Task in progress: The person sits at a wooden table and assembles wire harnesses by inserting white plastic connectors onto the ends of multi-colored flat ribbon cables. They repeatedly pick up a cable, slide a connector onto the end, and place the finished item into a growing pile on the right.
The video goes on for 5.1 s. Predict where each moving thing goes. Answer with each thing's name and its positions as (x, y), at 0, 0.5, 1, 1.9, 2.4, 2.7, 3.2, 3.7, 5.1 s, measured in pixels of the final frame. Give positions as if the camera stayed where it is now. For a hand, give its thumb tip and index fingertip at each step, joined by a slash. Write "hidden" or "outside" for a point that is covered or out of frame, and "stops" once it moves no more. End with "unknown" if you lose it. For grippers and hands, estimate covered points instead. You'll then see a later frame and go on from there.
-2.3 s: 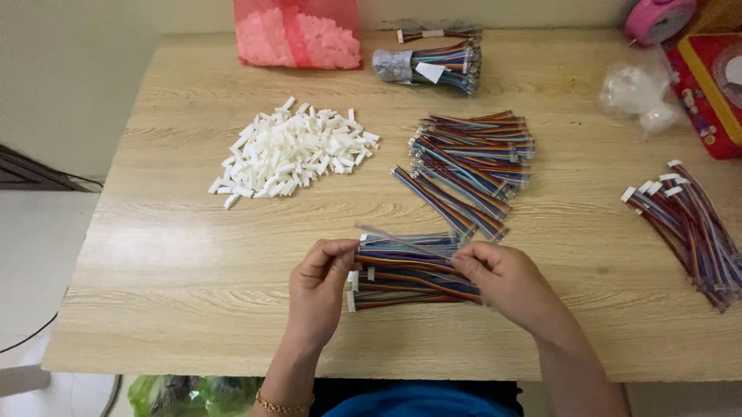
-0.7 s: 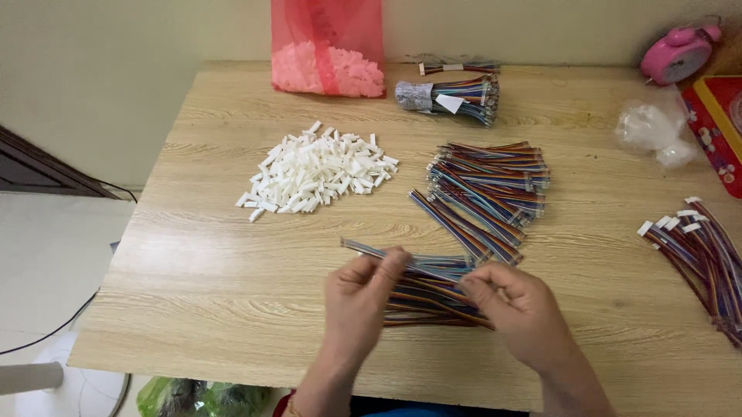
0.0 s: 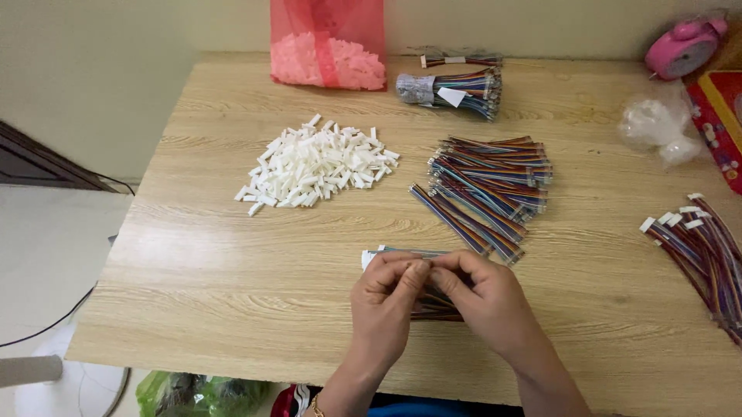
multi-colored ribbon cable: (446, 272) (457, 279) (463, 284) (484, 277) (473, 290) (473, 293) (472, 294) (476, 296) (480, 294)
left hand: (419, 267)/(428, 269) (397, 255)/(424, 267) (417, 270)/(421, 278) (407, 285)/(416, 289) (414, 282)/(422, 284) (415, 281)/(421, 287) (408, 275)/(415, 280) (411, 277)/(417, 282) (423, 283)/(432, 285)
right hand: (436, 273)/(429, 267) (440, 280)/(438, 284) (439, 281)/(436, 281) (456, 271)/(454, 273) (445, 285)/(448, 287) (440, 288)/(444, 294) (437, 288)/(442, 293) (439, 288)/(444, 293) (444, 285)/(451, 289)

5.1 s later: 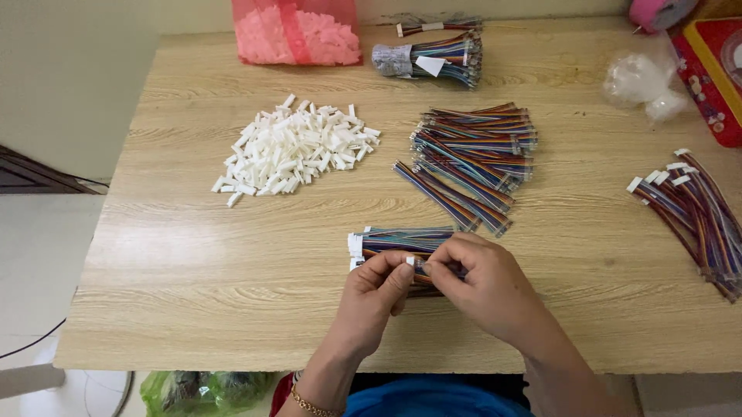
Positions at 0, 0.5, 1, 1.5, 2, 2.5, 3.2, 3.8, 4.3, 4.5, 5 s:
multi-colored ribbon cable: (466, 273) (474, 280) (467, 275) (483, 290) (483, 295) (471, 304) hidden hidden hidden hidden hidden
white plastic connector: (410, 263) (411, 261) (409, 263) (417, 273) (416, 282) (410, 292) hidden hidden hidden hidden hidden
bunch of ribbon cables with white connectors: (419, 263) (419, 263) (419, 263) (419, 263) (419, 263) (419, 263) (419, 263) (419, 263) (416, 291) (530, 250) (659, 231)
left hand: (409, 267)/(418, 268) (408, 266)/(419, 264) (404, 266)/(411, 258) (413, 275)/(420, 276) (413, 286)/(419, 285) (409, 294)/(417, 291) (361, 239)/(364, 235) (340, 234)/(339, 222) (307, 271)/(301, 255) (304, 269)/(298, 255) (341, 284)/(338, 265)
right hand: (429, 267)/(436, 271) (426, 270)/(434, 273) (428, 267)/(431, 272) (430, 276)/(436, 280) (427, 288)/(437, 290) (424, 300)/(429, 304) (453, 231)/(473, 212) (405, 269)/(409, 208) (423, 297)/(407, 259) (523, 254)/(526, 220) (605, 231)/(670, 195)

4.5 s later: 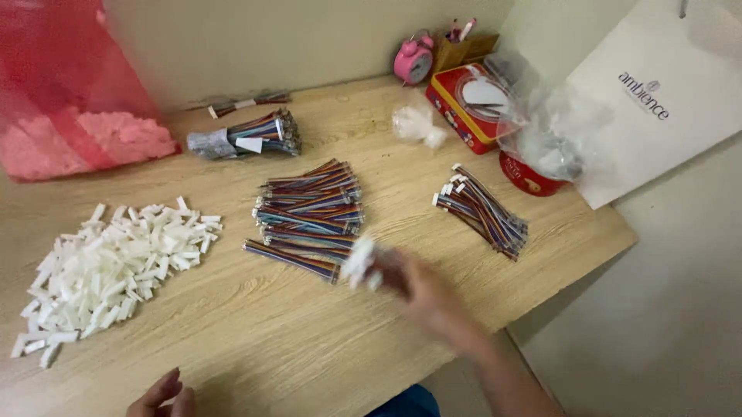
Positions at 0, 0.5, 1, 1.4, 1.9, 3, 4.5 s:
bunch of ribbon cables with white connectors: (397, 278) (475, 227) (475, 248) stops
multi-colored ribbon cable: (290, 259) (290, 259) (321, 266) (305, 299) (277, 331) (312, 346) (333, 343)
left hand: (184, 387)/(172, 374) (235, 387)/(224, 367) (278, 377)/(270, 354) (306, 364)/(302, 342) (302, 336)/(313, 329) (266, 336)/(274, 352) (285, 345)/(294, 344)
right hand: (392, 285)/(385, 254) (444, 238)/(471, 199) (338, 293)/(358, 269) (335, 307)/(335, 303) (324, 333)/(313, 334) (308, 362)/(297, 348) (309, 349)/(298, 345)

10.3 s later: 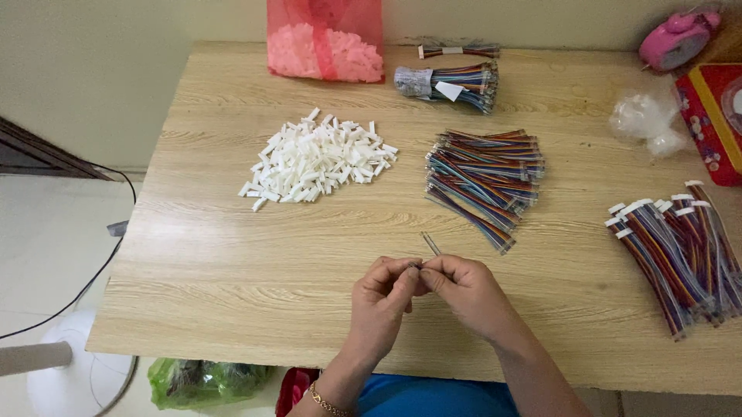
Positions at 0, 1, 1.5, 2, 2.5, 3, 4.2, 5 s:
multi-colored ribbon cable: (452, 281) (449, 284) (452, 284) (455, 280) (448, 272) (449, 274) (472, 293) (481, 293)
white plastic connector: hidden hidden hidden hidden (260, 188) hidden (408, 267) (408, 271)
left hand: (411, 269)/(420, 267) (409, 271)/(416, 270) (413, 274)/(423, 262) (412, 271)/(418, 269) (268, 198)/(254, 195) (272, 214)/(268, 217) (399, 269)/(413, 255) (402, 274)/(412, 260)
right hand: (424, 273)/(415, 278) (422, 277)/(414, 279) (426, 277)/(420, 281) (434, 279)/(428, 277) (421, 268)/(422, 275) (417, 267)/(418, 277) (430, 289)/(431, 295) (432, 289)/(439, 291)

